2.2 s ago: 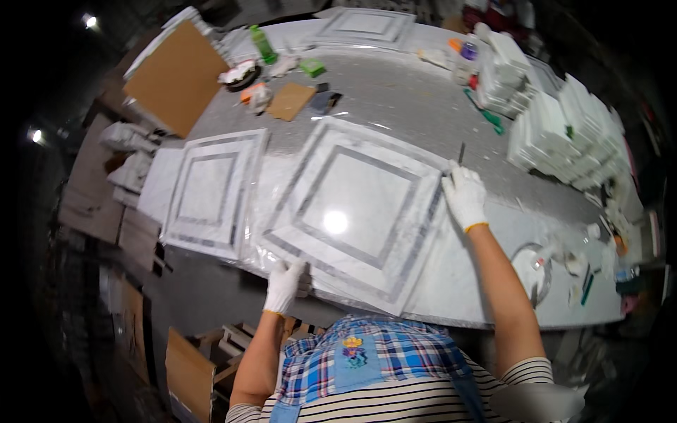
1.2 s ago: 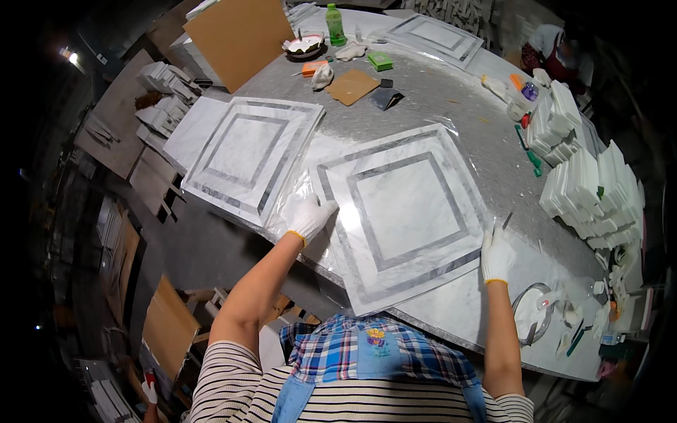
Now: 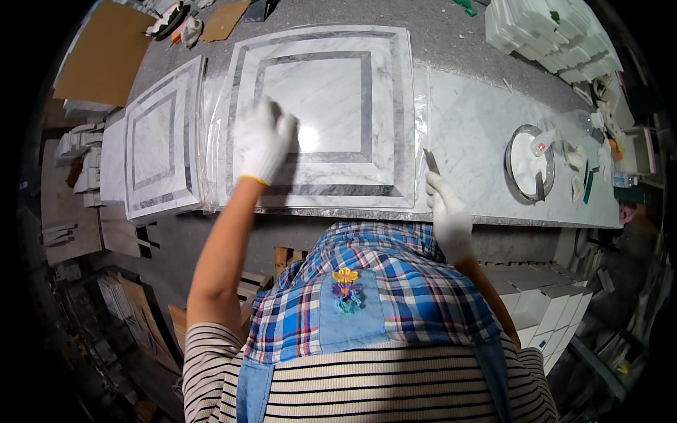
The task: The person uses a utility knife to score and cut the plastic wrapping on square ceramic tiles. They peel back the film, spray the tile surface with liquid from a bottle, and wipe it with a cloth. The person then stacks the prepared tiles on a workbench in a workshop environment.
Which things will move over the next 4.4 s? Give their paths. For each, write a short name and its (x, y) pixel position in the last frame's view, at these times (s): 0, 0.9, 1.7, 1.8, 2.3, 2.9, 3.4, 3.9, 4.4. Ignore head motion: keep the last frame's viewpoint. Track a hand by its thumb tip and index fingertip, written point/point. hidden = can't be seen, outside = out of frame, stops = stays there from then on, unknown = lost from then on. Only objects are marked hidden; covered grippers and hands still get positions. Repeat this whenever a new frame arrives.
thin metal blade: (432, 163) (438, 170) (408, 181) (414, 177) (413, 183) (415, 187) (477, 169) (528, 169) (521, 168)
left hand: (289, 117)/(268, 102) (420, 232)/(410, 185) (413, 231)/(399, 196) (423, 228)/(414, 192) (416, 228)/(403, 190) (409, 229)/(390, 195) (405, 225)/(387, 192) (401, 218)/(386, 188) (397, 221)/(381, 198)
right hand: (437, 192)/(431, 173) (451, 190)/(443, 174) (425, 193)/(422, 184) (428, 189)/(425, 181) (430, 195)/(426, 186) (431, 198)/(427, 189) (493, 184)/(489, 173) (538, 179)/(533, 173) (532, 174)/(526, 169)

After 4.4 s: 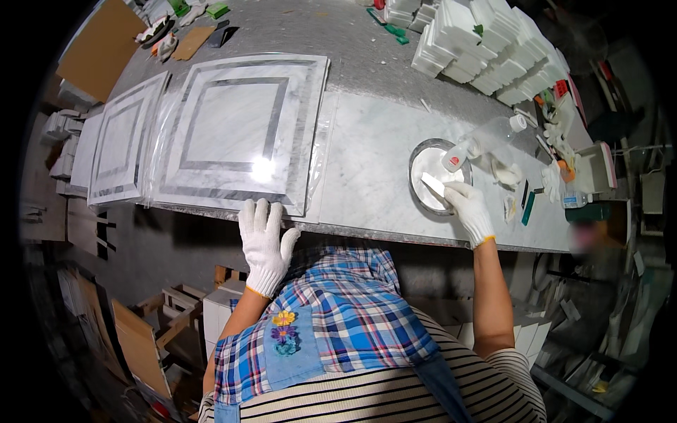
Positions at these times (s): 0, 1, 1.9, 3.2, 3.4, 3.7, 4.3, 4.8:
thin metal blade: (435, 186) (318, 207) (314, 205) (448, 173) (373, 189) (305, 202) (307, 205) (302, 208)
right hand: (447, 191)/(442, 188) (333, 210)/(330, 209) (328, 209)/(328, 202) (453, 187)/(456, 186) (384, 204)/(384, 194) (325, 215)/(316, 201) (329, 221)/(316, 209) (322, 223)/(311, 212)

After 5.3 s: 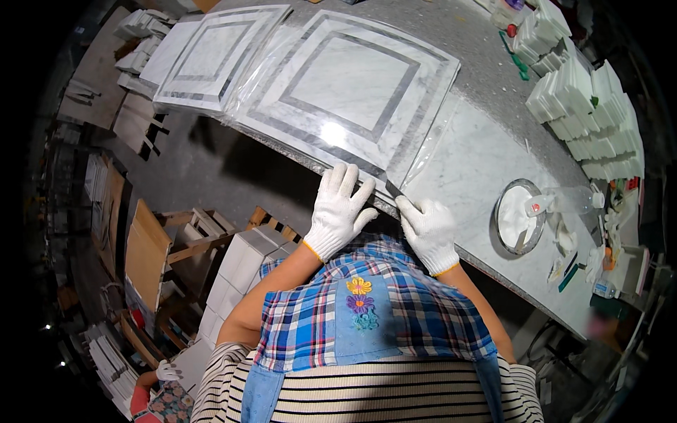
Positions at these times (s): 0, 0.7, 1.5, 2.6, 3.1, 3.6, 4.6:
thin metal blade: (394, 190) (396, 184) (393, 184) (392, 185) (393, 188) (403, 181) (350, 195)
right hand: (404, 214)/(399, 199) (411, 200)/(413, 191) (406, 200)/(407, 191) (405, 194)/(405, 189) (410, 204)/(405, 190) (412, 198)/(410, 185) (520, 207)/(528, 201)

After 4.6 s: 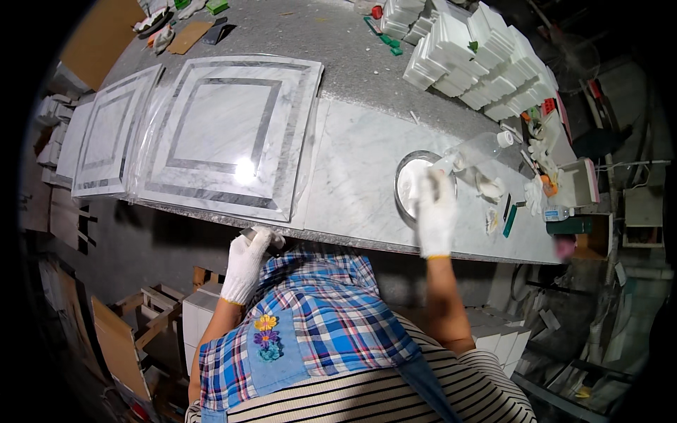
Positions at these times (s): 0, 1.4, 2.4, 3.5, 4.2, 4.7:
thin metal blade: (250, 233) (269, 221) stops
small glue bottle with red label: (445, 166) (312, 220) (306, 222) (308, 221) (308, 222) (387, 186)
left hand: (268, 230)/(278, 240) (281, 220)/(285, 233) stops
right hand: (420, 181)/(428, 172) (316, 227)/(320, 214) (311, 226)/(318, 218) (313, 227)/(317, 218) (311, 227)/(320, 220) (377, 190)/(380, 179)

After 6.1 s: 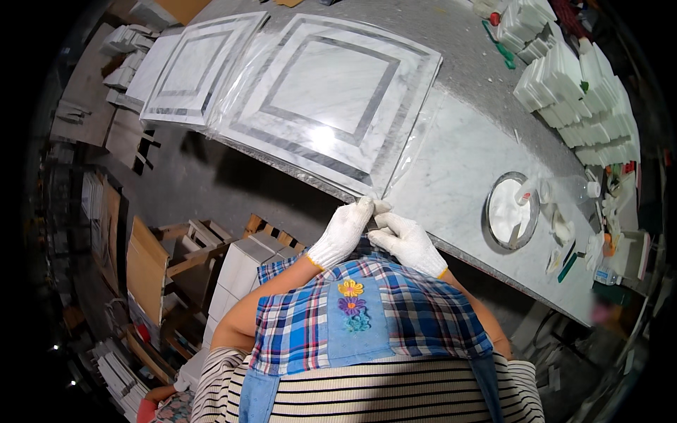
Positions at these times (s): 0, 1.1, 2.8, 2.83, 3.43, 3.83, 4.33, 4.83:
thin metal blade: (381, 206) (416, 185) (382, 186) (382, 185) (383, 182) (381, 183) (380, 185) (379, 180)
left hand: (367, 195)/(386, 207) (374, 217)/(363, 182) (363, 196)/(357, 167) stops
right hand: (374, 234)/(374, 227) (413, 204)/(409, 202) (382, 205)/(388, 181) (382, 205)/(388, 181) (382, 201)/(388, 177) (381, 202)/(386, 178) (383, 205)/(385, 180) (388, 195)/(382, 174)

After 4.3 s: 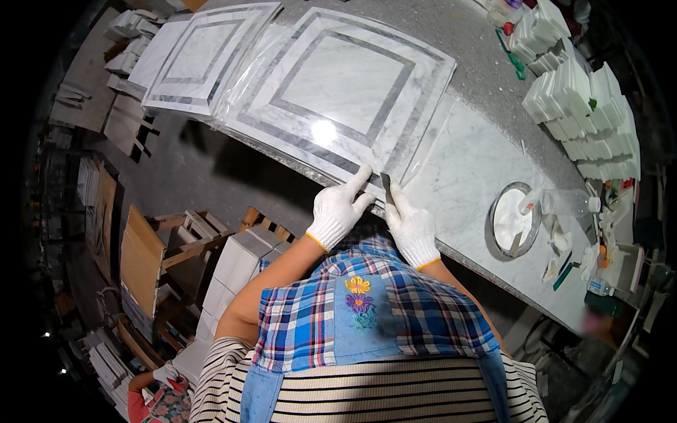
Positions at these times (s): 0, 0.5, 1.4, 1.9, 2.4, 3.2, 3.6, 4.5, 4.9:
thin metal blade: (387, 187) (388, 182) (382, 183) (379, 183) (380, 182) (410, 188) (380, 210) (390, 213) (390, 216)
left hand: (371, 197)/(366, 167) (371, 198)/(366, 167) (371, 198)/(363, 164) (373, 198)/(363, 164) (372, 198)/(363, 164) (392, 238)/(393, 228) (384, 222)/(382, 234) (384, 207)/(383, 223) (383, 206)/(385, 221)
right hand: (389, 207)/(393, 182) (395, 197)/(390, 176) (394, 196)/(385, 180) (395, 197)/(385, 183) (397, 197)/(387, 182) (417, 209)/(420, 182) (388, 238)/(383, 219) (398, 235)/(393, 217) (397, 236)/(392, 222)

